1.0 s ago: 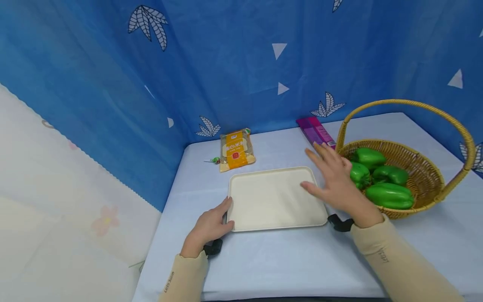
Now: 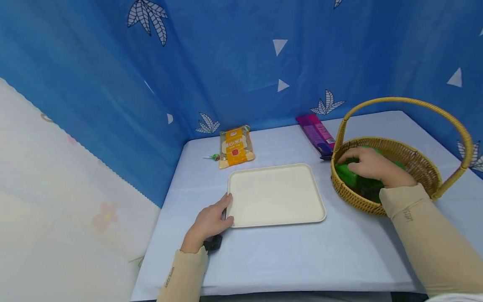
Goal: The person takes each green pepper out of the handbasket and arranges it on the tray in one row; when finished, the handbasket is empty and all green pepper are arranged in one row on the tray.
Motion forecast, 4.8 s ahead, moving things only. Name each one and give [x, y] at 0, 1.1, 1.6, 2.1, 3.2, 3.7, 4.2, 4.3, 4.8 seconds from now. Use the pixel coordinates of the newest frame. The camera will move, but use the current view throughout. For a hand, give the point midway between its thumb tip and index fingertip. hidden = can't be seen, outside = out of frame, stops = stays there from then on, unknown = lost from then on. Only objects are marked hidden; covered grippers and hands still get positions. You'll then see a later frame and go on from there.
green bell pepper: [347, 174] [352, 174] [351, 174] [349, 173] [352, 166] [351, 166] [349, 160] stops
right hand: [344, 164] [348, 157] [340, 166] [344, 162] [352, 154] [352, 153] [356, 151] [355, 153] [347, 158]

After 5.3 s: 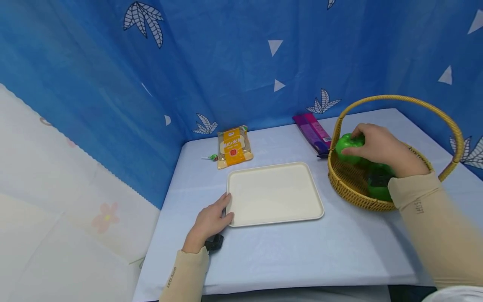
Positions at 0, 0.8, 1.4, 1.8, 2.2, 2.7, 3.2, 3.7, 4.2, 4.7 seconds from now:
green bell pepper: [349, 148] [291, 152] [237, 174] stops
green bell pepper: [368, 154] [368, 154] [368, 154] [368, 154] [368, 154] [368, 154] [368, 154] [357, 155] [349, 156] [346, 154]
right hand: [348, 146] [288, 152] [233, 175] [230, 175] [228, 171] [238, 163] [328, 150] [361, 142] [351, 148] [351, 143]

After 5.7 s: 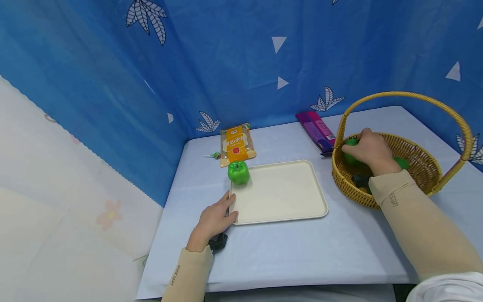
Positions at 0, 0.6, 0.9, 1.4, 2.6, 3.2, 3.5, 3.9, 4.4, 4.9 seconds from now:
green bell pepper: [352, 152] [351, 152] [357, 145] [361, 141] [267, 167] [261, 170] stops
right hand: [356, 143] [356, 141] [363, 132] [367, 129] [266, 166] [259, 169] [258, 169] [257, 168] [280, 153] [347, 133]

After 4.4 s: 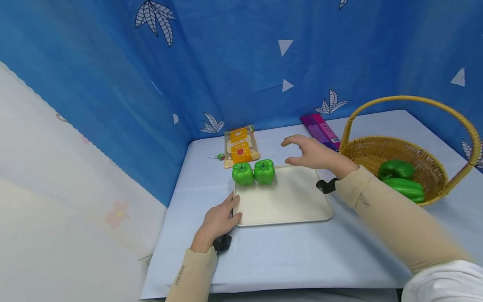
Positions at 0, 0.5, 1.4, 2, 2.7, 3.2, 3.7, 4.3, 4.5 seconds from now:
dark green bell pepper: [396, 169] [396, 169] hidden hidden [370, 168] [365, 165] [362, 163] [361, 160] [361, 159]
right hand: [285, 154] [353, 136] unknown

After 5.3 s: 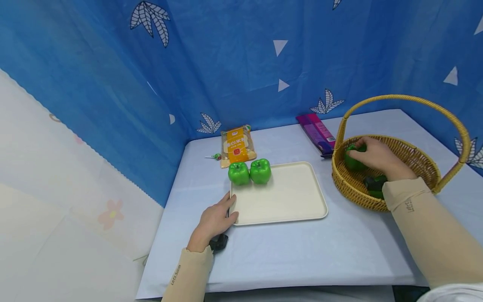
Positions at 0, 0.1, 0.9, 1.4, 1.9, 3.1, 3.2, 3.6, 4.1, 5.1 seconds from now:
dark green bell pepper: [355, 158] [354, 158] [353, 158] [360, 146] [350, 151] [283, 170] stops
right hand: [356, 149] [354, 152] [351, 152] [359, 139] [346, 146] [279, 170] [278, 170] [277, 171] [293, 159] [367, 161]

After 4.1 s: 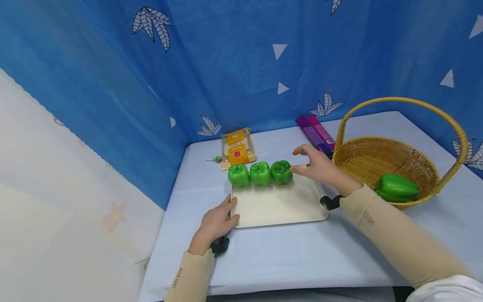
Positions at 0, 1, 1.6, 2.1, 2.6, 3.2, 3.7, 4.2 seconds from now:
long green bell pepper: [397, 188] [397, 188] [392, 179] [396, 174] [386, 168] [382, 164] [379, 161] [371, 159]
right hand: [294, 161] [366, 162] [367, 161] [372, 143] [366, 144] [358, 150] [356, 149] [354, 153]

